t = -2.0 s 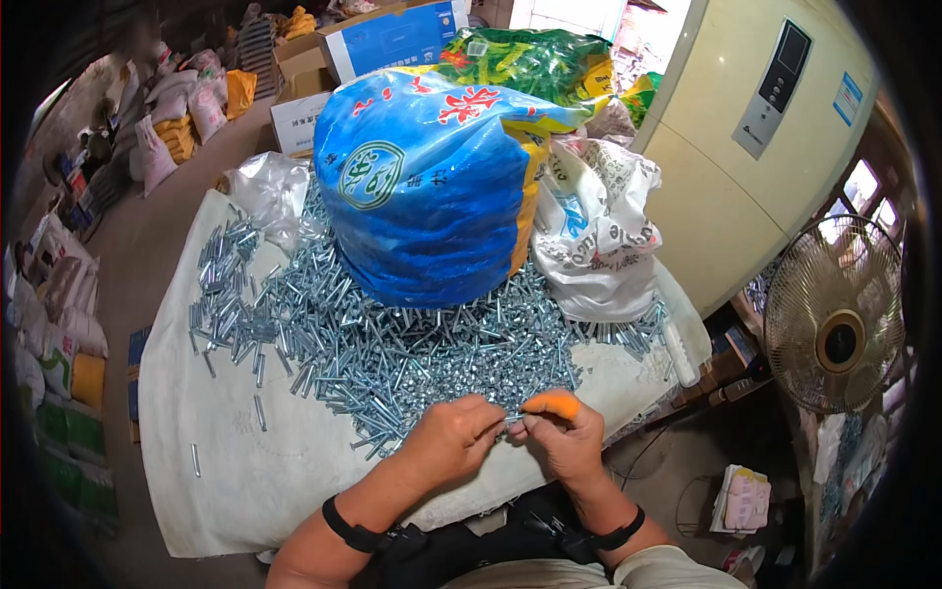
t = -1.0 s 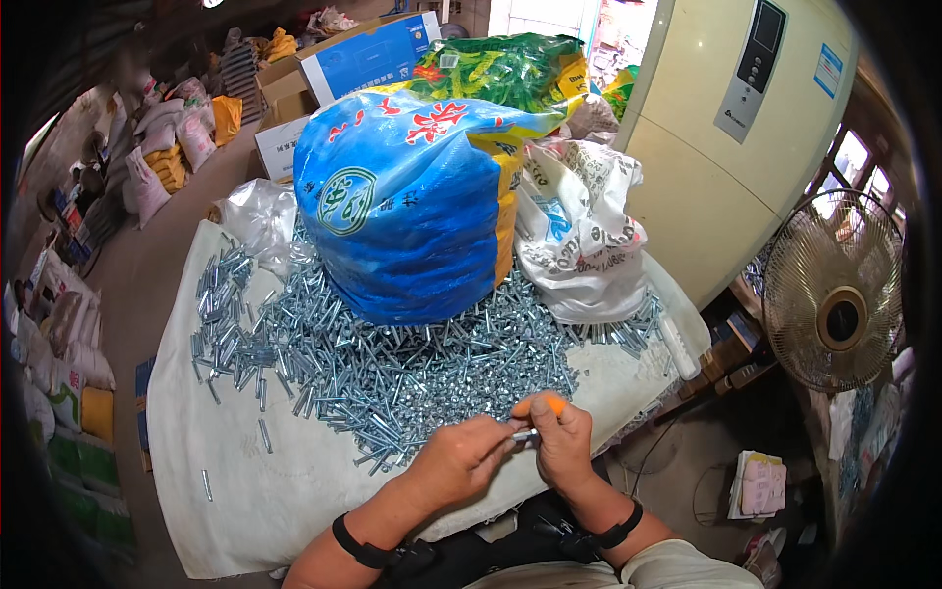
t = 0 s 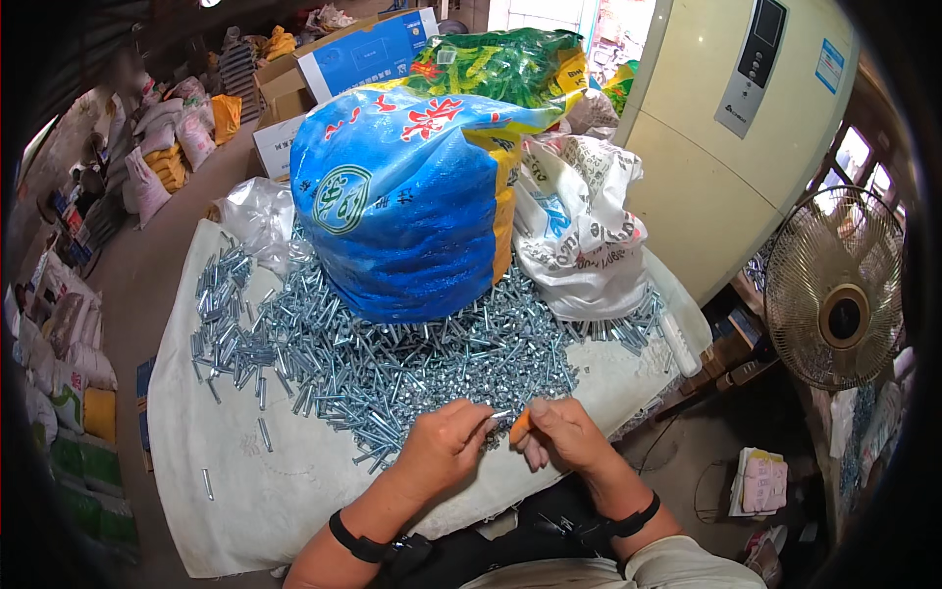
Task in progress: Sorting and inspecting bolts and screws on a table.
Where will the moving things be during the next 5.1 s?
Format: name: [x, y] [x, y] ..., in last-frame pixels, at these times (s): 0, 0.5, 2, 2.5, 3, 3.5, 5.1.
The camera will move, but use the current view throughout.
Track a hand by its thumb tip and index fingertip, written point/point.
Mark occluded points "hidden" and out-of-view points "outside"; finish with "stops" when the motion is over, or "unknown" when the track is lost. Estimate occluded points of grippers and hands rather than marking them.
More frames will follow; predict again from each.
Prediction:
silver bolt with sleeve: [496, 417] [325, 369] hidden hidden hidden hidden hidden
left hand: [490, 429]/[492, 418] [333, 370]/[346, 368] [473, 438]/[479, 431] [429, 393]/[435, 388] [497, 435]/[501, 420] [507, 444]/[514, 424] [474, 386]/[488, 380]
right hand: [533, 410]/[516, 438] [528, 406]/[522, 401] [519, 393]/[515, 381] [538, 361]/[540, 348] [550, 369]/[555, 350] [533, 375]/[544, 343] [514, 398]/[518, 352]

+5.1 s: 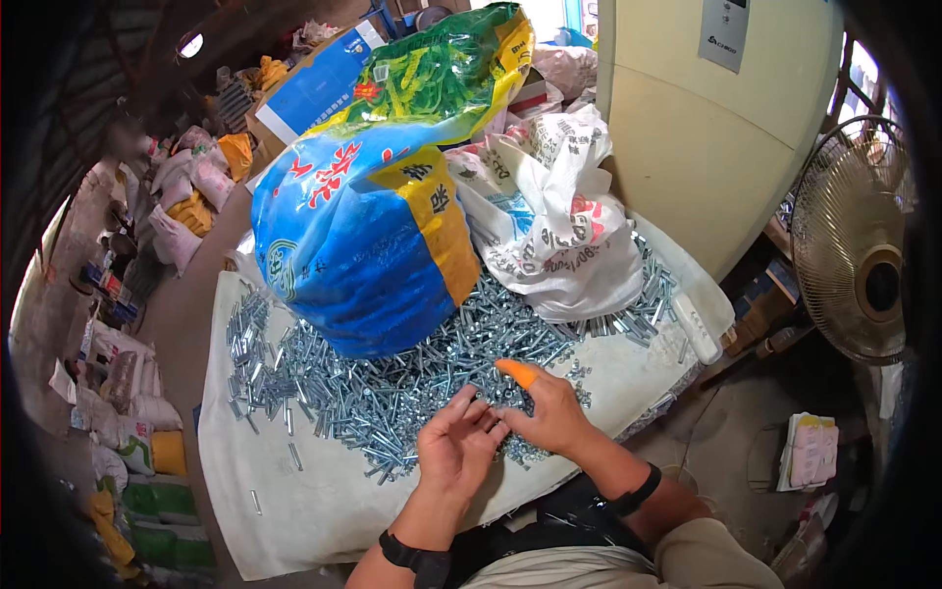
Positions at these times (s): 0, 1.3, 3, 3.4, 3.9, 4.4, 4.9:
left hand: [457, 404]/[475, 395] [453, 450]/[438, 409] [400, 489]/[353, 442] [424, 455]/[388, 416] [442, 424]/[445, 394] [312, 436]/[299, 420] [317, 420]/[314, 417]
right hand: [505, 409]/[505, 363] [566, 379]/[564, 357] [456, 476]/[447, 458] [448, 490]/[438, 474] [471, 446]/[460, 433] [469, 457]/[456, 445] [466, 456]/[454, 444]

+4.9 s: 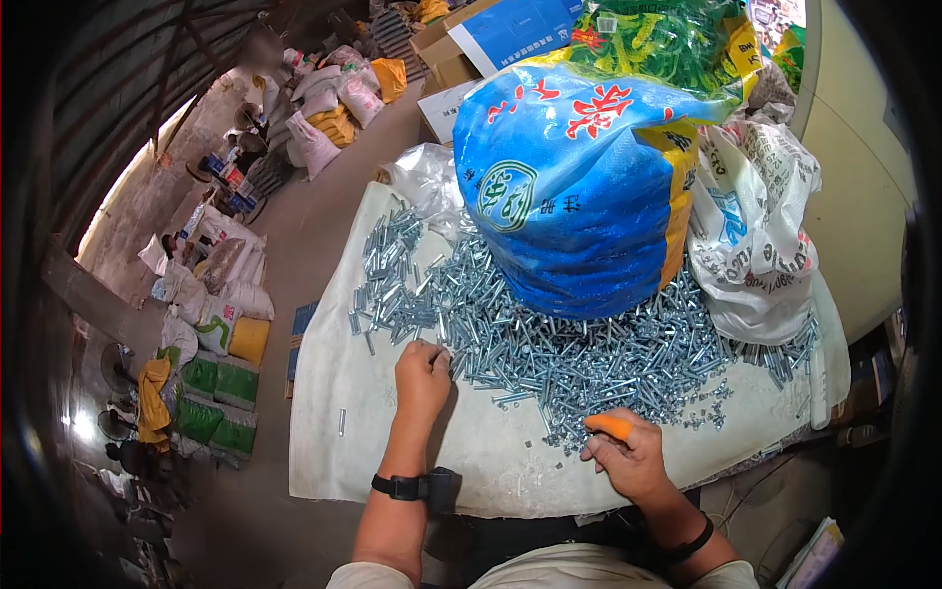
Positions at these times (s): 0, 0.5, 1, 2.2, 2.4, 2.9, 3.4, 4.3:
small bunch of metal bolt sleeves: [437, 356] [448, 372] [390, 368] [406, 406] stops
left hand: [445, 358]/[443, 355] [445, 379]/[437, 373] [375, 374]/[374, 362] [439, 357]/[437, 343] [459, 342]/[462, 321] [444, 350]/[446, 330] [379, 353]/[376, 341] [484, 364]/[487, 351]

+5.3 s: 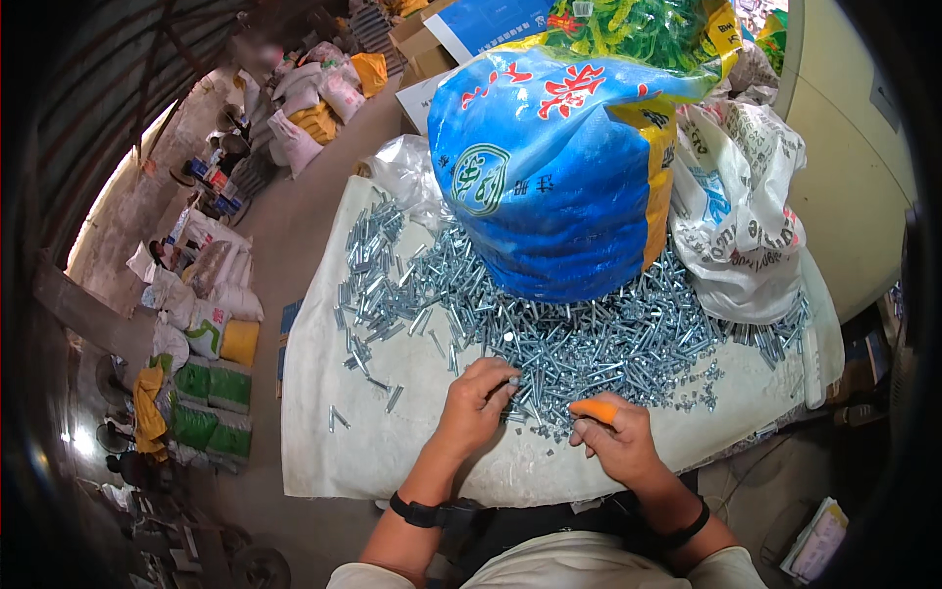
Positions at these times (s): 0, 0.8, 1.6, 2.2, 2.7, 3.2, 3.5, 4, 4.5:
handful of metal bolt sleeves: hidden hidden hidden hidden hidden [404, 283] [392, 295] [348, 319] [345, 346]
left hand: [508, 388]/[512, 373] [465, 336]/[451, 327] [433, 341]/[427, 330] [419, 333]/[418, 328] [457, 345]/[453, 337] [410, 295]/[405, 278] [397, 305]/[392, 292] [361, 342]/[361, 330] [402, 337]/[405, 330]

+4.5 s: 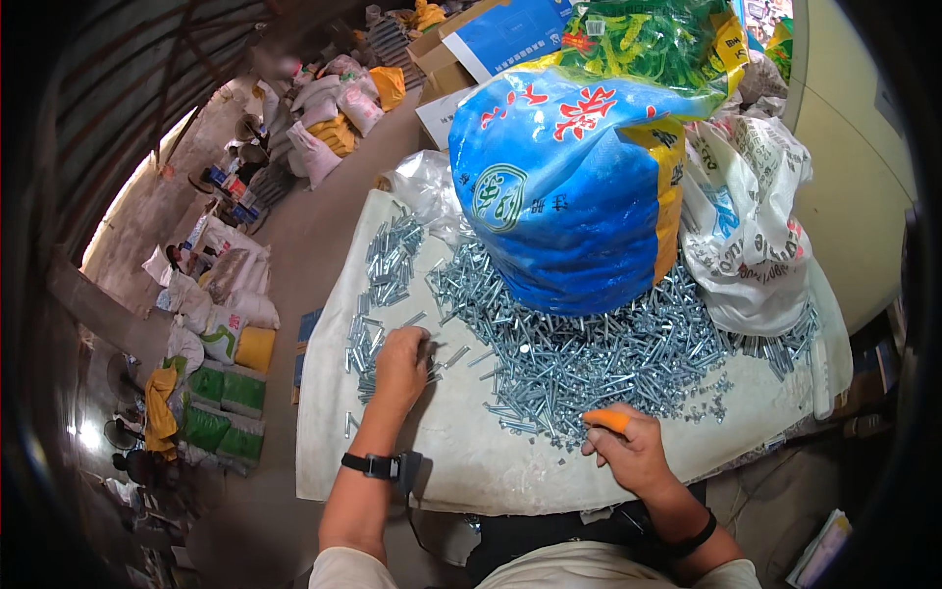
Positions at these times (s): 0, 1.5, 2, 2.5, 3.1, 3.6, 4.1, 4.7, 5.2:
left hand: [420, 346]/[423, 340] [388, 340]/[391, 338] [528, 412]/[504, 365] [559, 420]/[534, 367] [595, 413]/[606, 379] [621, 408]/[657, 377] [616, 413]/[638, 390] [605, 404]/[615, 381] [631, 396]/[629, 388]
right hand: [595, 434]/[586, 422] [594, 434]/[586, 423] [592, 434]/[584, 421] [586, 440]/[582, 421] [609, 438]/[609, 414] [648, 418]/[647, 402] [652, 421]/[653, 401] [544, 500]/[536, 467] [550, 509]/[546, 474]

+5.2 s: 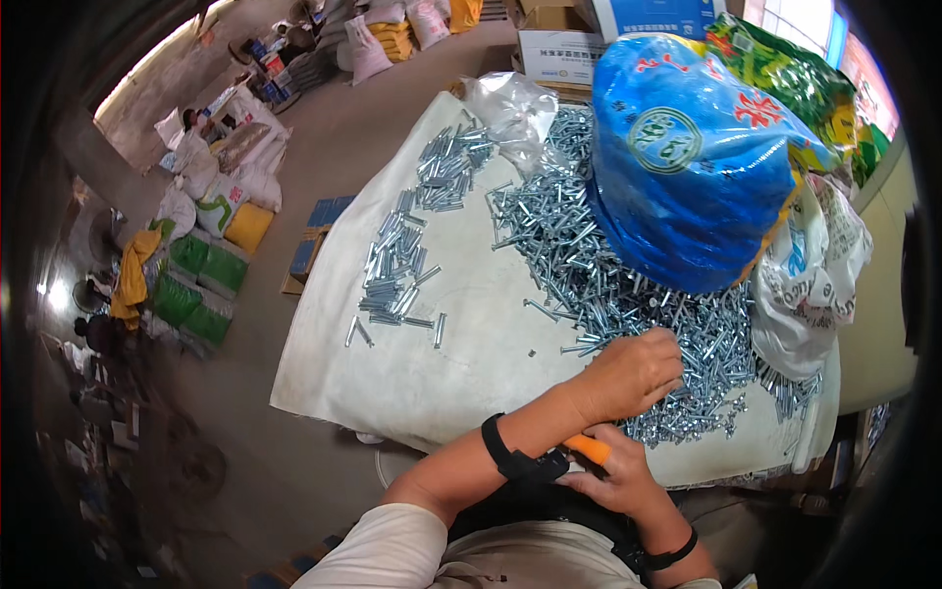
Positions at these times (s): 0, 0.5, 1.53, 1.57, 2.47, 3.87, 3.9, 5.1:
left hand: [670, 385]/[670, 376] [670, 365]/[669, 351] [554, 247]/[595, 259] [543, 241]/[583, 250] [546, 260]/[588, 261] [684, 373]/[714, 401] [669, 342]/[708, 372] [539, 220]/[563, 226]
right hand: [563, 480]/[570, 442] [560, 484]/[558, 456] [522, 443]/[521, 409] [521, 437]/[521, 403] [539, 475]/[550, 412] [545, 429]/[519, 413] [548, 426]/[522, 410] [534, 418]/[517, 403]

